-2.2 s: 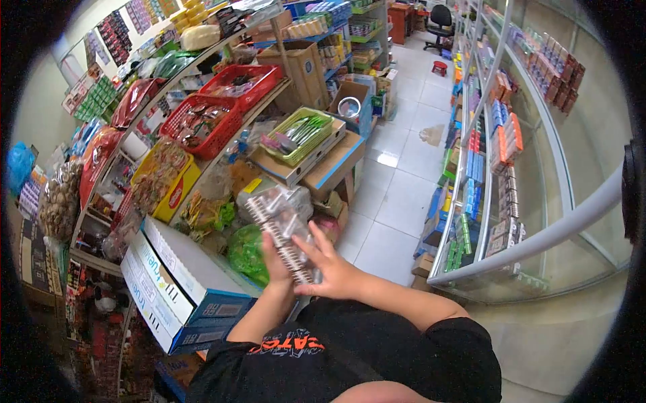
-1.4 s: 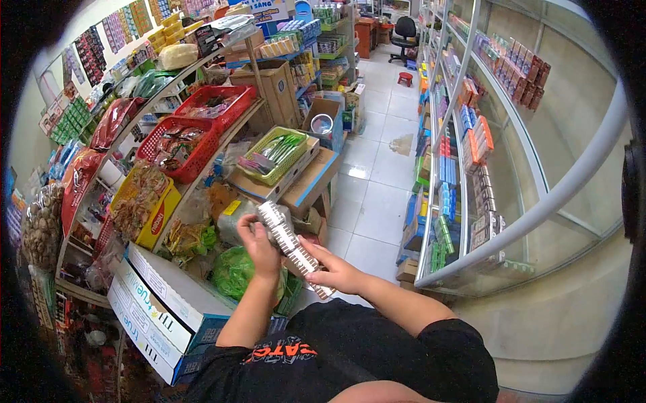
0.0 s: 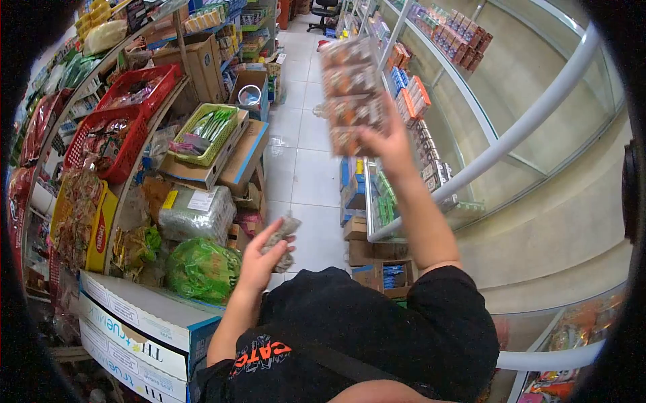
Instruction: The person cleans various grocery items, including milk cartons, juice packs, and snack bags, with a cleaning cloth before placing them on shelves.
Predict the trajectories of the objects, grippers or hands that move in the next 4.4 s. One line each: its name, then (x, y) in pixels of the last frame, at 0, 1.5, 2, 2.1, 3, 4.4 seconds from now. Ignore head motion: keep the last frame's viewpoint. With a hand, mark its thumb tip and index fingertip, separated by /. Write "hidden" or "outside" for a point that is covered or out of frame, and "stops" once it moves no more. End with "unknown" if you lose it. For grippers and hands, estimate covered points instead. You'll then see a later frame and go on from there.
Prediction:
brown drink carton pack: (353, 97) (446, 97) (402, 134) (411, 137) (416, 145) (416, 145)
gray cleaning cloth: (282, 240) (290, 157) (270, 165) (268, 166) (262, 170) (286, 218)
green drink carton pack: (386, 189) (386, 189) (386, 189) (386, 189) (385, 187) (334, 195)
left hand: (285, 243)/(283, 221) (283, 144)/(286, 145) (267, 152)/(269, 153) (264, 153)/(266, 154) (257, 159)/(259, 159) (282, 202)/(270, 198)
right hand: (361, 130)/(379, 94) (425, 99)/(449, 95) (406, 138)/(414, 127) (412, 142)/(420, 132) (386, 147)/(387, 142) (349, 184)/(349, 178)

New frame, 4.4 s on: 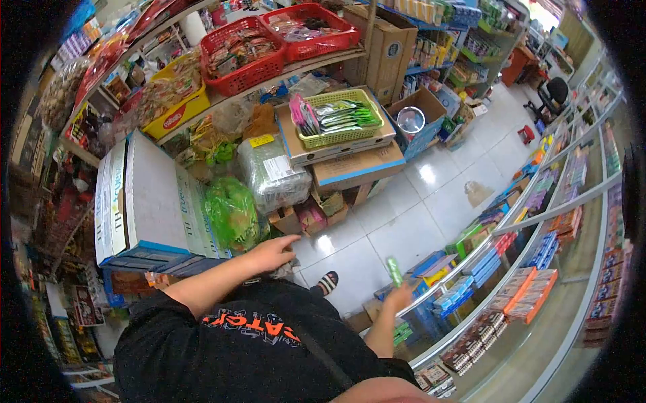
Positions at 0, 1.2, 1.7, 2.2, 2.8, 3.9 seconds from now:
gray cleaning cloth: (284, 268) (171, 264) (203, 244) (173, 226) (211, 245) (236, 292)
green drink carton pack: (395, 272) (203, 214) (227, 236) (232, 242) (228, 251) (213, 258)
left hand: (296, 256)/(297, 239) (176, 206)/(196, 236) (183, 256)/(204, 272) (193, 253)/(218, 262) (185, 264)/(214, 249) (144, 299)/(211, 292)
right hand: (397, 289)/(403, 285) (171, 262)/(167, 258) (197, 238)/(205, 228) (178, 237)/(169, 218) (213, 252)/(210, 235) (222, 295)/(250, 276)

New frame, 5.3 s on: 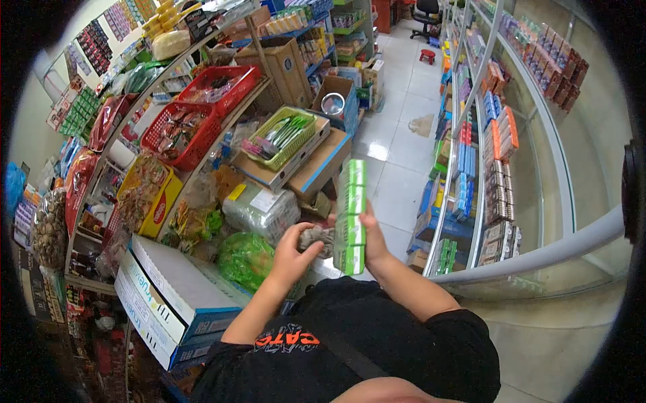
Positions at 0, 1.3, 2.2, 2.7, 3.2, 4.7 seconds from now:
gray cleaning cloth: (317, 241) (300, 188) (364, 242) (336, 216) hidden hidden
green drink carton pack: (352, 217) (332, 235) (379, 183) (363, 214) (320, 242) (449, 201)
left hand: (319, 245)/(312, 228) (313, 188)/(307, 180) (365, 250)/(365, 241) (335, 213)/(343, 202) (308, 210)/(337, 201) (297, 217)/(293, 217)
right hand: (363, 214)/(352, 193) (331, 241)/(339, 196) (377, 198)/(397, 166) (370, 220)/(378, 183) (331, 245)/(334, 209) (448, 209)/(456, 203)

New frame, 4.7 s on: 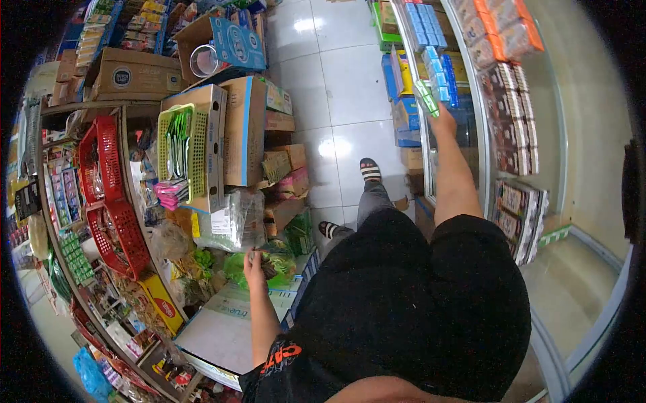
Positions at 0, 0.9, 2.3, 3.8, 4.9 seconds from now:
gray cleaning cloth: hidden hidden (277, 287) (221, 334) (236, 313)
green drink carton pack: (426, 99) (443, 127) stops
dark blue milk carton pack: (449, 81) (451, 84) (231, 275) (209, 306) (253, 299)
left hand: (255, 253)/(252, 247) (299, 251)/(291, 244) (246, 274)/(263, 264) (203, 325)/(209, 308) (243, 305)/(269, 301)
right hand: (430, 117)/(437, 103) (451, 111)/(460, 104) (267, 296)/(262, 285) (241, 341)/(239, 338) (238, 320)/(231, 311)

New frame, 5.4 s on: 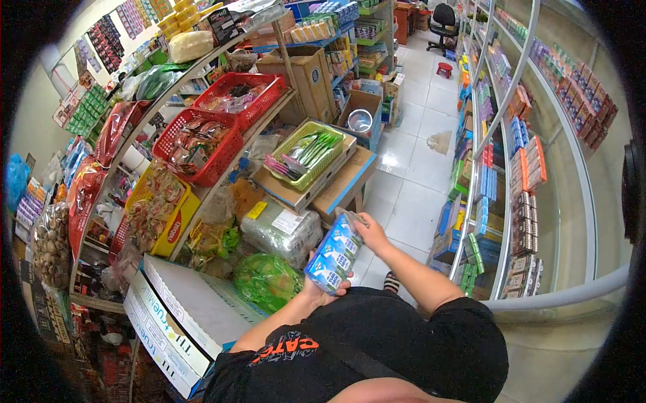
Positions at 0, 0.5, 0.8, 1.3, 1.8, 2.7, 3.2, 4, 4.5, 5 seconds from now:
gray cleaning cloth: (354, 219) (348, 227) (344, 234) (346, 222) (346, 188) (336, 234) (308, 252) (363, 247) (376, 256) (393, 246)
dark blue milk carton pack: (335, 254) (334, 250) (315, 248) (314, 235) (325, 245) (351, 264) (321, 269) (463, 198) (494, 229) (489, 219)
left hand: (313, 251)/(348, 259) (303, 262)/(354, 265) (295, 256)/(341, 253) (318, 248)/(304, 229) (322, 255)/(316, 233) (339, 270)/(328, 247) (320, 270)/(310, 257) (361, 251)/(358, 248) (374, 258)/(370, 255) (392, 249)/(389, 246)
right hand: (354, 222)/(354, 217) (359, 209)/(344, 209) (333, 236)/(330, 222) (332, 229)/(340, 216) (369, 182)/(340, 188) (347, 227)/(334, 223) (335, 261)/(334, 252) (469, 198)/(477, 200) (495, 224)/(499, 230) (486, 221)/(491, 222)

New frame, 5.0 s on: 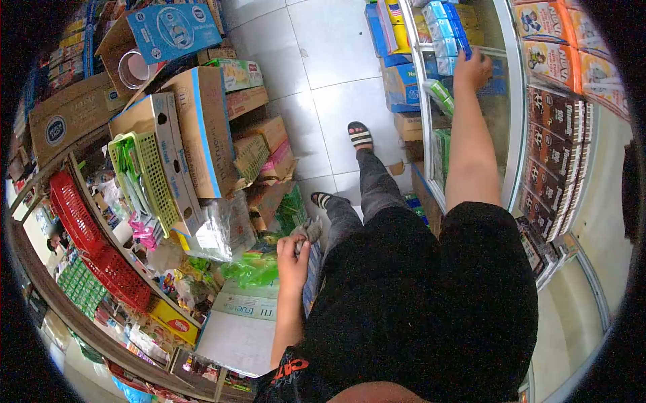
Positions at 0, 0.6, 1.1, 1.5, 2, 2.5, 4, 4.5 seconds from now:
gray cleaning cloth: (306, 234) (298, 251) (278, 281) (263, 306) (240, 344) (255, 381) (242, 341) (225, 323)
light blue milk carton pack: (441, 36) (435, 30) (247, 212) (223, 323) (228, 336) (225, 341) (283, 314) (272, 308)
left hand: (306, 244)/(301, 240) (306, 258)/(301, 254) (259, 287)/(276, 270) (229, 329)/(231, 312) (238, 387)/(226, 353) (233, 376)/(232, 357) (251, 333)/(267, 334) (246, 331)/(260, 326)
right hand: (456, 52)/(468, 51) (449, 57)/(458, 52) (279, 252)/(280, 228) (250, 353)/(232, 347) (249, 349)/(234, 340) (269, 377)/(258, 386) (243, 342)/(242, 338) (228, 325)/(228, 322)

